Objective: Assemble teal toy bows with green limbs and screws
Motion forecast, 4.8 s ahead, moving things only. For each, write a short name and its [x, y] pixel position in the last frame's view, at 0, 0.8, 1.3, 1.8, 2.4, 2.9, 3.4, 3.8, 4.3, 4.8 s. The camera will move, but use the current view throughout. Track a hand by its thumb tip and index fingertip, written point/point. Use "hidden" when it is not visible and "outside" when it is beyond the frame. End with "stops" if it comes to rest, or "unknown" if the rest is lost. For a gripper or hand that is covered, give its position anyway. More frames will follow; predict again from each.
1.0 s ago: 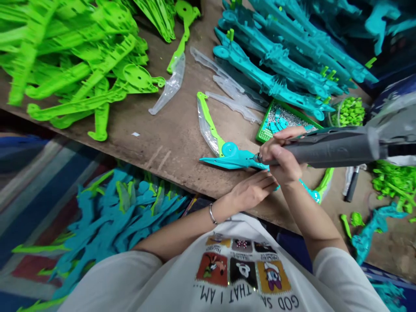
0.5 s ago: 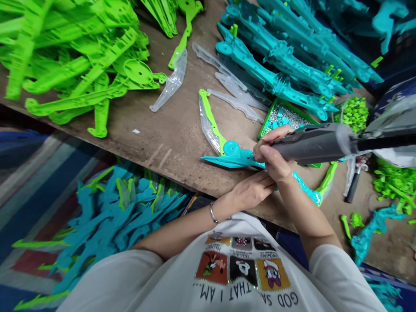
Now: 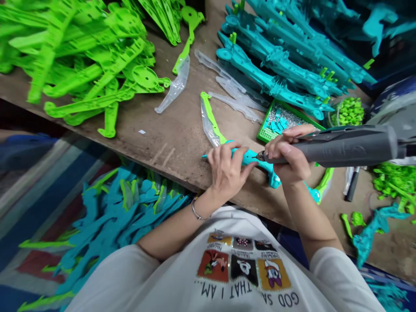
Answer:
gray electric screwdriver: [335, 147] [332, 152] [310, 149] [322, 139] [334, 128] [349, 147] stops
assembled teal bow with green limbs: [270, 169] [270, 172] [268, 170] [270, 167] [278, 172] [284, 172] [296, 175] [306, 170] [314, 175] [301, 176]
left hand: [255, 162]/[247, 150] [250, 159]/[247, 159] [246, 165]/[247, 146] [245, 163]/[247, 147] [246, 166]/[250, 145] [247, 164]/[252, 149] [250, 163]/[254, 146] [256, 158]/[258, 138] [250, 157]/[255, 135] [266, 173]/[287, 152]
right hand: [285, 144]/[288, 136] [274, 150]/[282, 139] [266, 146]/[271, 137] unknown

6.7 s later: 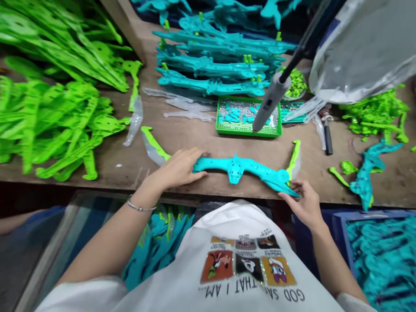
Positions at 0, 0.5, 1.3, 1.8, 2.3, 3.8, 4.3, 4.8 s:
assembled teal bow with green limbs: [235, 168] [230, 159] [227, 161] [227, 162] [227, 163] [229, 159] [233, 159] [237, 160]
left hand: [206, 172]/[208, 154] [193, 157]/[192, 148] [252, 168]/[247, 161] [256, 172]/[253, 163] [278, 173]/[277, 174] [308, 180]/[307, 169] [134, 142]/[94, 126] [159, 145]/[153, 139]
right hand: [281, 194]/[290, 184] [273, 178]/[280, 164] [262, 172]/[258, 162] [289, 180]/[305, 171] [285, 176]/[291, 168] unknown

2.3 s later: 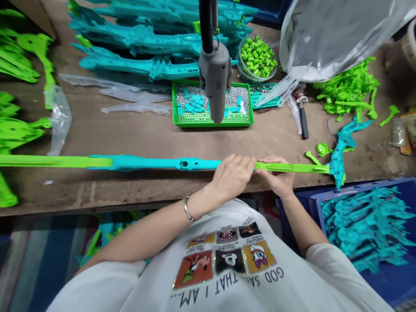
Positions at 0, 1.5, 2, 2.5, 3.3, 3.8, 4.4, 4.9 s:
assembled teal bow with green limbs: [187, 164] [192, 158] [195, 159] [198, 159] [207, 157] [190, 155] [191, 154] [192, 152]
left hand: [250, 166]/[249, 167] [279, 172]/[279, 159] [43, 154]/outside [88, 153]/[84, 144] [117, 154]/[78, 148] [252, 178]/[254, 177] [251, 175]/[255, 178] [165, 183]/[170, 183]

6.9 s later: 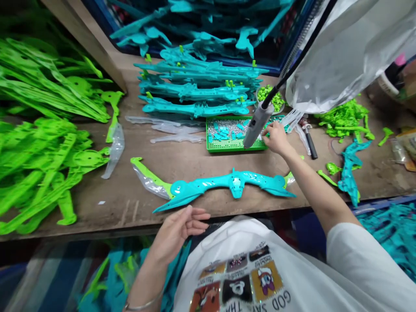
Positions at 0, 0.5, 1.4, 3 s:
left hand: [193, 205]/[202, 210] [206, 208]/[207, 203] [256, 190]/[259, 182] [206, 196]/[210, 185]
right hand: [266, 136]/[264, 135] [264, 133]/[263, 133] [265, 176]/[265, 176] [291, 192]/[288, 177]

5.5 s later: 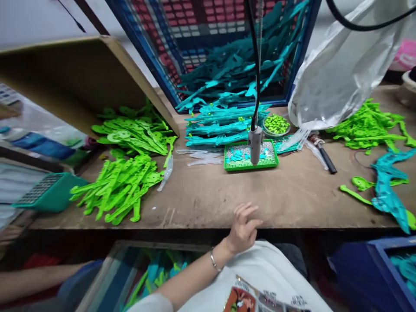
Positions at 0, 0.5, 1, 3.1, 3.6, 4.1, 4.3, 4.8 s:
teal bow half shell with wires: [388, 178] [388, 178] [388, 178] hidden [252, 191] stops
green limb half with round end: [365, 184] [365, 184] [365, 184] [365, 184] [377, 181] [257, 197] [243, 191] [230, 202]
green limb half with round end: [361, 198] [361, 198] [361, 198] [364, 197] [383, 190] [273, 204] [255, 199] [247, 205]
left hand: [250, 228]/[260, 225] [251, 220]/[259, 215] [254, 225]/[267, 212] unknown

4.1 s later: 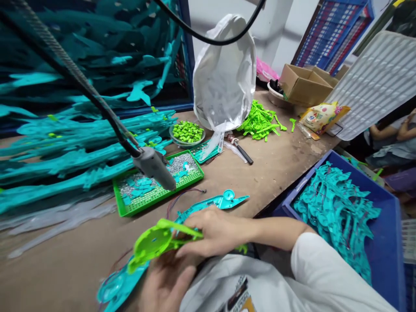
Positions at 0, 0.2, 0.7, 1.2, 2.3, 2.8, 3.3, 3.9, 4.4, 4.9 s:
green limb half with round end: [179, 242] [156, 245] [125, 281] [117, 291] [120, 287] hidden outside [213, 201] [270, 164] [250, 175]
green limb half with round end: [202, 236] [180, 241] [170, 259] [158, 262] [154, 265] [162, 256] [169, 251] [226, 201] [276, 169] [255, 177]
left hand: [194, 263]/[183, 248] [191, 260]/[184, 250] [164, 270]/[169, 256] [155, 275]/[161, 262] [166, 273]/[160, 262] outside outside [199, 278]/[200, 240] unknown
right hand: [177, 253]/[188, 243] [142, 271]/[160, 253] [139, 251]/[146, 249] [129, 243]/[132, 254] [129, 243]/[130, 253] [150, 233]/[150, 242] [156, 226]/[160, 237] [209, 197]/[214, 192] [262, 162]/[267, 157] [210, 182]/[209, 175]

